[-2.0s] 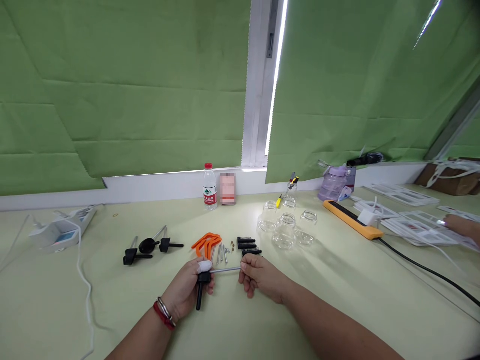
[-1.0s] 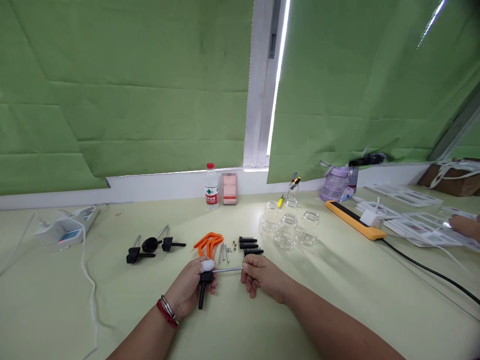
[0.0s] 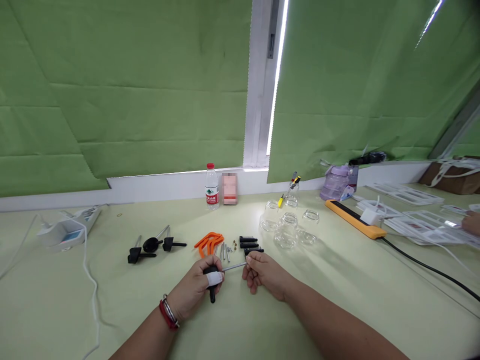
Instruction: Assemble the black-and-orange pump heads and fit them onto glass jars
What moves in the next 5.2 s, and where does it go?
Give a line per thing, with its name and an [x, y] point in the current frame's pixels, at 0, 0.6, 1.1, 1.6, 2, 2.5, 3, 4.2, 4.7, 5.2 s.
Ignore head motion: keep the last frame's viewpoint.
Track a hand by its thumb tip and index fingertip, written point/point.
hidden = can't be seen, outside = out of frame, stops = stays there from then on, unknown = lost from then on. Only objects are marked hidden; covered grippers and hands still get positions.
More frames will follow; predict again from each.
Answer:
black pump head with metal rod: [211, 274] [211, 276] [212, 263] [184, 248] [180, 248] [174, 253] stops
black pump head with metal rod: [168, 244] [168, 244] [168, 244] [168, 244] [168, 244] hidden hidden [173, 242] [210, 266] [208, 282]
black pump head with metal rod: [134, 255] [134, 255] [134, 255] [134, 255] [134, 255] [134, 255] [134, 254] [122, 261] stops
left hand: [224, 276]/[221, 272] [219, 266]/[221, 265] [223, 271]/[221, 251] [199, 245]/[188, 243] [183, 254]/[183, 239] [171, 259]/[173, 242] [172, 245]/[175, 242] [180, 238]/[177, 233] [216, 268]/[222, 255] [210, 293]/[217, 277]
right hand: [245, 257]/[248, 267] [245, 255]/[249, 265] [248, 251]/[250, 263] [246, 252]/[249, 268] [245, 254]/[248, 272] [245, 255]/[248, 272] [245, 256]/[247, 273] [244, 258]/[246, 276] [252, 252]/[249, 254] [237, 248]/[233, 247]

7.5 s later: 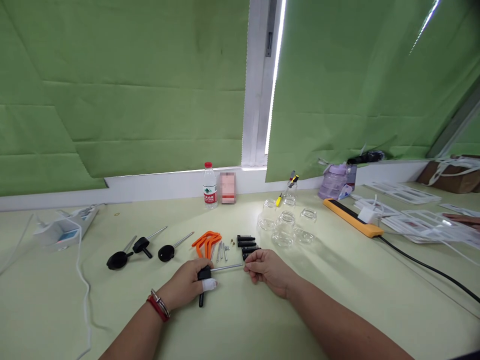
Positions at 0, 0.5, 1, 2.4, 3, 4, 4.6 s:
right hand: [248, 267]/[248, 263] [245, 266]/[247, 264] [244, 266]/[247, 265] [243, 266]/[248, 270] stops

